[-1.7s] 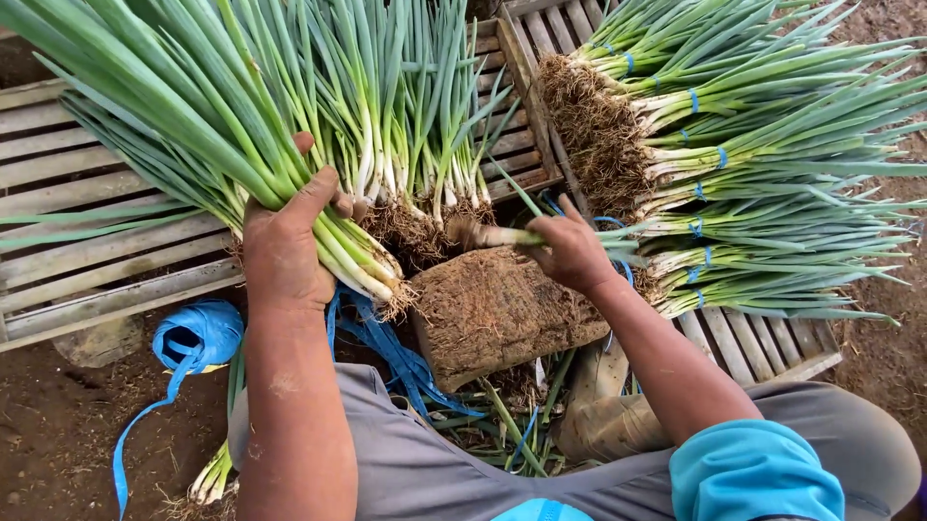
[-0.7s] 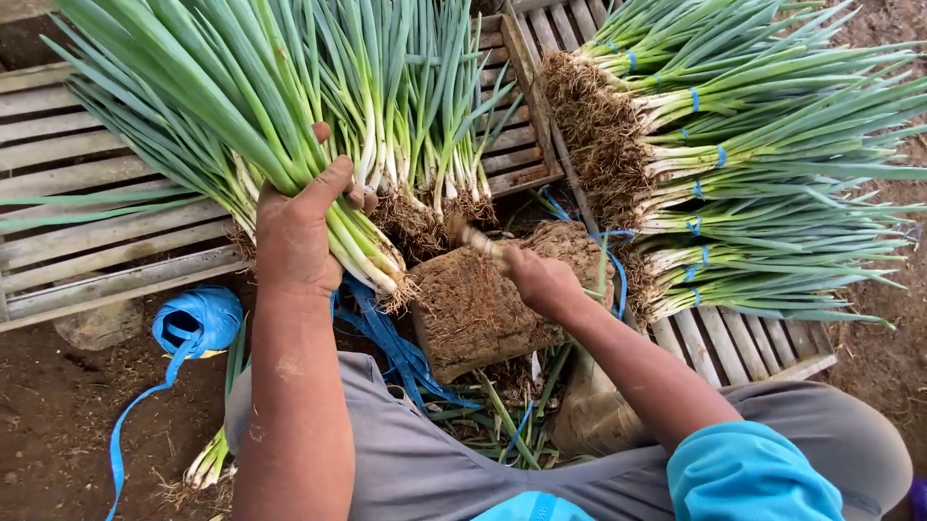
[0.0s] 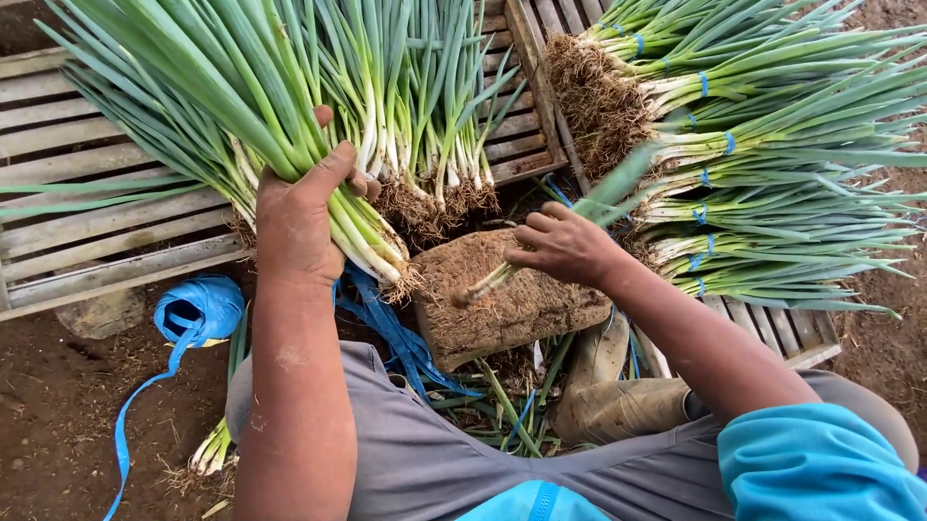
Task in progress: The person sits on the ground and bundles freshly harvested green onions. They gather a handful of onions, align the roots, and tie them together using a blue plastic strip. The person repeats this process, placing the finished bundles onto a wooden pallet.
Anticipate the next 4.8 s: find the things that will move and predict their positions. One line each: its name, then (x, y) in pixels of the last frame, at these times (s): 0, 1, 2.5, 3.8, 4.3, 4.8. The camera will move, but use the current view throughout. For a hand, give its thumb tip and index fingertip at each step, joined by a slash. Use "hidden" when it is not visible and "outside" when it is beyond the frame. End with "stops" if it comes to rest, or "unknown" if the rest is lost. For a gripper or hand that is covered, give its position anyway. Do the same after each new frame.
untied bunch of green onions: (261, 113) (420, 127) (456, 188) (389, 167) (394, 160) (435, 137)
left hand: (351, 149)/(330, 114) (487, 214)/(483, 205) (522, 243)/(528, 243) (510, 209)/(477, 171) (509, 209)/(482, 171) (526, 250)/(516, 182)
right hand: (518, 249)/(520, 250) (548, 265)/(548, 262) (547, 313)/(545, 276) (581, 290)/(572, 267) (567, 285)/(573, 264) (618, 256)/(604, 261)

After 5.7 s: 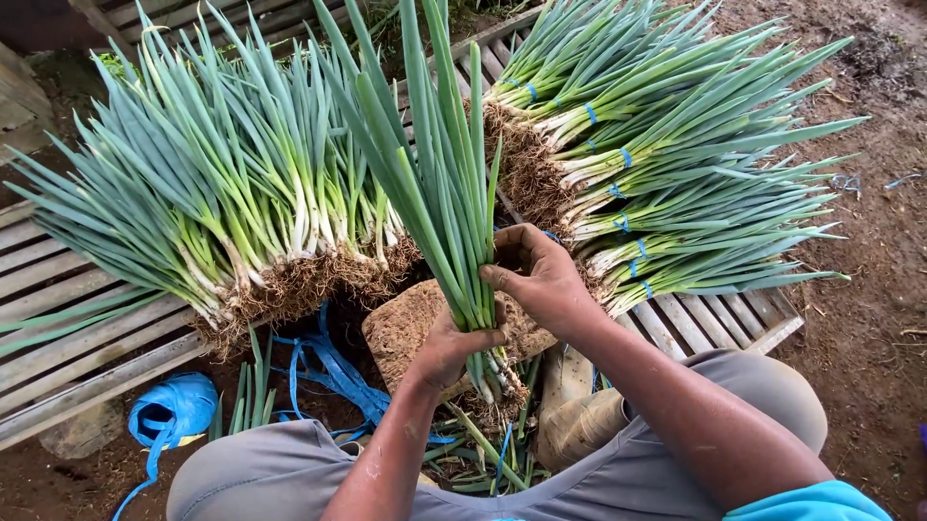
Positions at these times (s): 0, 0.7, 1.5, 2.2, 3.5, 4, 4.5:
untied bunch of green onions: (446, 217) (320, 225) (331, 233) (341, 219) (319, 233) (318, 220) (325, 218)
left hand: (503, 343)/(496, 311) (412, 287)/(411, 241) (440, 295)/(429, 252) (441, 273)/(422, 241) (422, 301)/(407, 231) (407, 278)/(403, 235) (394, 278)/(404, 238)
right hand: (483, 273)/(493, 240) (493, 276)/(487, 259) (454, 344)/(454, 326) (454, 351)/(459, 327) (490, 331)/(493, 332) (514, 417)/(492, 425) (456, 344)/(460, 313)

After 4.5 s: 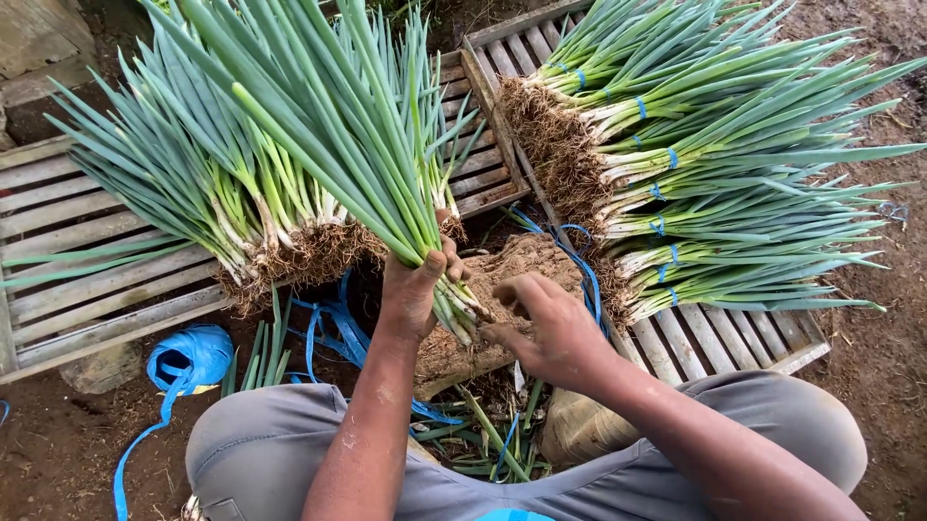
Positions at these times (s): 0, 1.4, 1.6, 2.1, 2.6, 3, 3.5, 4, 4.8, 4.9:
untied bunch of green onions: (369, 185) (193, 173) (177, 182) (165, 169) (180, 156) (182, 146) (234, 149) (366, 187) (397, 193) (402, 192)
single long green onion: hidden hidden hidden hidden (410, 167) (408, 161) (443, 147) (548, 122) (503, 97) (501, 74)
left hand: (434, 254)/(444, 214) (304, 244)/(279, 210) (285, 236)/(269, 207) (269, 213)/(256, 191) (276, 194)/(270, 177) (275, 191)/(270, 177) (320, 205)/(318, 192) (418, 241)/(431, 227) (452, 248)/(464, 240) (457, 249)/(471, 240)
right hand: (487, 329)/(493, 297) (500, 336)/(496, 281) (514, 303)/(502, 280) (485, 281)/(503, 278) (403, 216)/(395, 201) (389, 208)/(400, 200) (448, 169)/(455, 160) (558, 194)/(570, 159) (522, 165)/(529, 117) (519, 147)/(528, 93)

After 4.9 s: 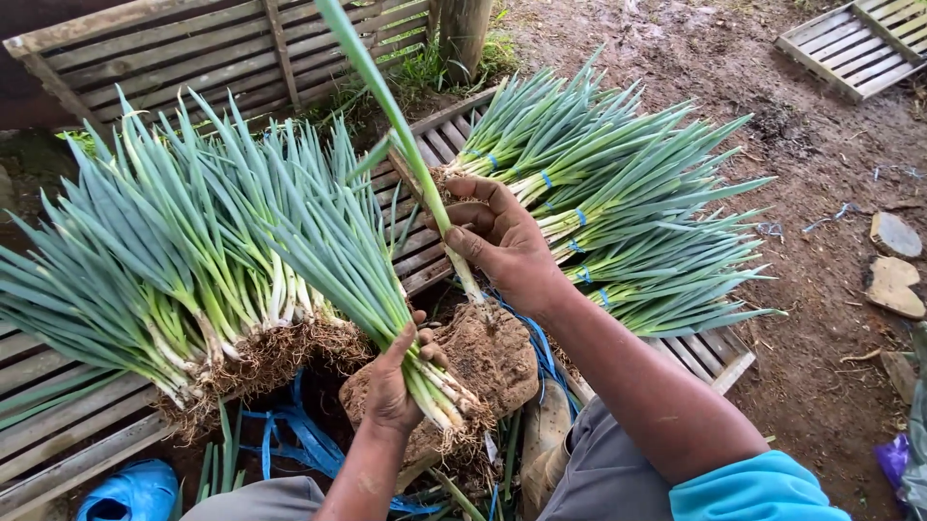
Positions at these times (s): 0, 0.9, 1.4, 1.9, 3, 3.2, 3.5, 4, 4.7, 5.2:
untied bunch of green onions: (352, 284) (339, 281) (336, 281) (341, 276) (310, 281) (302, 291) (267, 293) (276, 299) (270, 306) (303, 286)
single long green onion: (424, 181) (391, 305) hidden hidden hidden hidden hidden hidden hidden hidden
left hand: (412, 328)/(424, 317) (388, 322)/(402, 313) (399, 324)/(411, 304) (432, 325)/(408, 308) (393, 320)/(381, 311) (373, 331)/(373, 307) (326, 336)/(346, 284) (371, 321)/(363, 313) (366, 316)/(359, 295) (396, 336)/(383, 307)
right hand: (449, 236)/(449, 191) (419, 339)/(400, 314) (407, 356)/(397, 329) (412, 335)/(407, 306) (397, 433)/(401, 350) (406, 422)/(403, 386) (412, 419)/(391, 379) (416, 418)/(405, 367) (419, 391)/(428, 359) (397, 367)/(406, 325)

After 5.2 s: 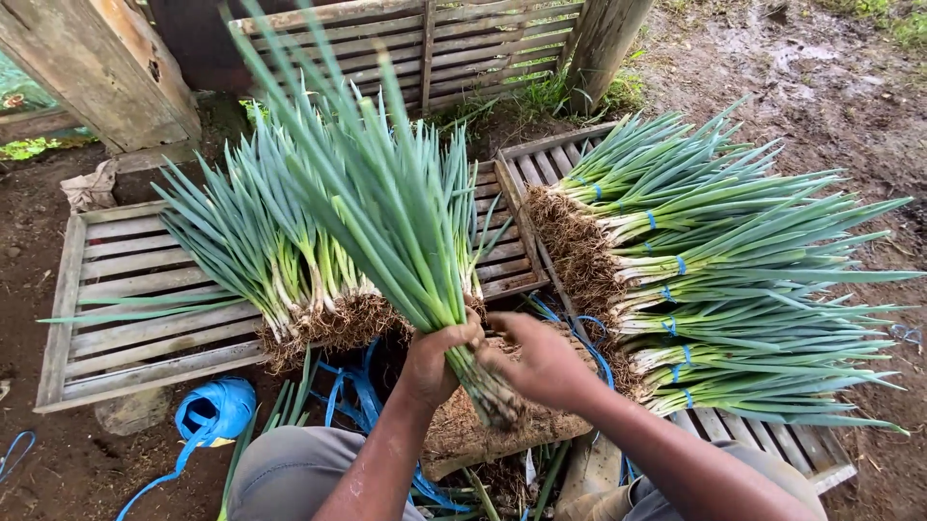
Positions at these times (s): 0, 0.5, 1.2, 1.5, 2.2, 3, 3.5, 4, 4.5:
untied bunch of green onions: (410, 260) (459, 264) (468, 274) (466, 276) (468, 282) (453, 273) (475, 270) (472, 267) (467, 273)
left hand: (478, 325)/(471, 297) (511, 362)/(507, 338) (514, 370)/(515, 342) (516, 365)/(514, 337) (510, 370)/(518, 340) (467, 332)/(500, 308) (477, 337)/(496, 319) (478, 333)/(497, 330) (486, 322)/(495, 341)
right hand: (475, 352)/(488, 318) (509, 307)/(509, 300) (510, 308)/(510, 298) (507, 309)/(505, 298) (503, 306)/(506, 290) (482, 337)/(484, 318) (495, 312)/(498, 294) (494, 330)/(492, 312) (487, 341)/(487, 325)

